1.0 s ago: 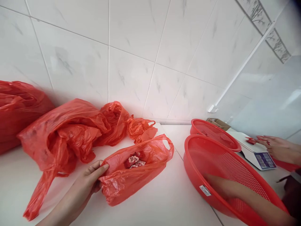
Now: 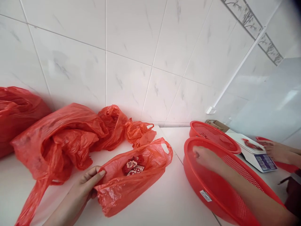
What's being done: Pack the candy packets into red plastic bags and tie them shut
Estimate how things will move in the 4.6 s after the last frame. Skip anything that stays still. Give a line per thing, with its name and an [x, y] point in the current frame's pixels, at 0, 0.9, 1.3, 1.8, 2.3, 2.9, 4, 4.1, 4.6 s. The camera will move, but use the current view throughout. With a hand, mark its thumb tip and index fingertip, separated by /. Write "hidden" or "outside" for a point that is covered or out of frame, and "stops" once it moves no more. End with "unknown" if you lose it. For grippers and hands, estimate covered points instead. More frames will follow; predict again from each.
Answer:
red plastic bag: [133, 176] [140, 185] [131, 181] [131, 171] [148, 163] [138, 174] [121, 185] [120, 187] [126, 188]
left hand: [111, 173]/[105, 180] [108, 213]/[119, 172] [81, 188]/[82, 200] [67, 151]/[76, 154] [108, 178]/[106, 148] [131, 160]/[134, 157] [114, 162]/[111, 170] [117, 164]/[113, 171] [131, 180]/[123, 156]
right hand: [198, 152]/[203, 154] [166, 153]/[174, 142] [175, 142]/[173, 146] [188, 129]/[188, 128] [177, 132]/[183, 124] [145, 163]/[144, 154] [128, 157]/[122, 159] [121, 164]/[118, 156] [127, 159]/[125, 163]

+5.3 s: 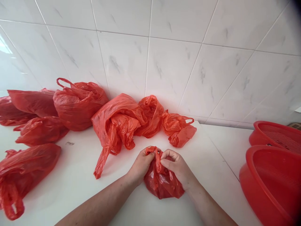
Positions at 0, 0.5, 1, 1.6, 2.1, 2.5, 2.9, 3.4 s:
red plastic bag: [162, 178] [168, 182] [175, 177] [180, 181] [140, 199] [54, 154] [66, 150] [66, 150]
red plastic bag: [183, 136] [183, 136] [183, 136] [183, 136] [180, 141] [178, 146] [173, 152] [181, 152]
left hand: [159, 152]/[161, 153] [165, 167]/[168, 167] [176, 191]/[179, 197] [181, 196]/[190, 177] [130, 198]/[139, 194] [53, 161]/[52, 145] [69, 157]/[70, 146] [176, 174]/[178, 155]
right hand: [162, 159]/[164, 160] [167, 161]/[160, 152] [175, 152]/[175, 147] [181, 145]/[186, 137] unknown

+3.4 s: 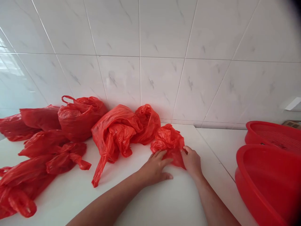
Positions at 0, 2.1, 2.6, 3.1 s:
red plastic bag: [173, 156] [177, 158] [163, 168] [167, 194]
left hand: [171, 178]/[173, 160] [154, 176]/[162, 160] [135, 180]/[141, 166] [155, 181]/[165, 178]
right hand: [183, 149]/[183, 146] [206, 167]/[208, 158] [181, 174]/[181, 171] unknown

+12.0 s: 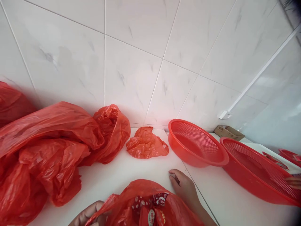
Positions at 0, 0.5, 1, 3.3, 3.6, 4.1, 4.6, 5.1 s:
red plastic bag: hidden hidden outside [137, 185] [139, 188] [134, 174] [140, 198] [141, 206]
bunch of assorted candy packets: [151, 210] [151, 210] [151, 210] [143, 211] hidden hidden hidden hidden
right hand: [173, 176]/[169, 173] [175, 185]/[172, 182] unknown

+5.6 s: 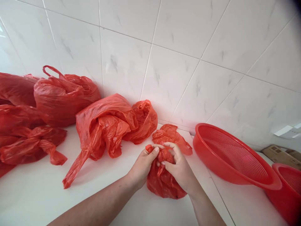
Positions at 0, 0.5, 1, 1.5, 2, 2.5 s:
red plastic bag: [165, 176] [172, 179] [174, 174] [174, 188] outside [2, 127]
red plastic bag: [172, 137] [172, 137] [172, 137] [172, 137] [180, 151] [191, 168]
left hand: [160, 147]/[165, 149] [165, 167]/[175, 164] [193, 225]/[199, 215] [168, 195]/[167, 192] [2, 166]/[2, 147] [126, 184]/[136, 173]
right hand: [165, 161]/[163, 147] [172, 161]/[165, 150] [182, 150]/[182, 144] [176, 155]/[175, 152] [175, 156]/[175, 160] [165, 168]/[163, 167]

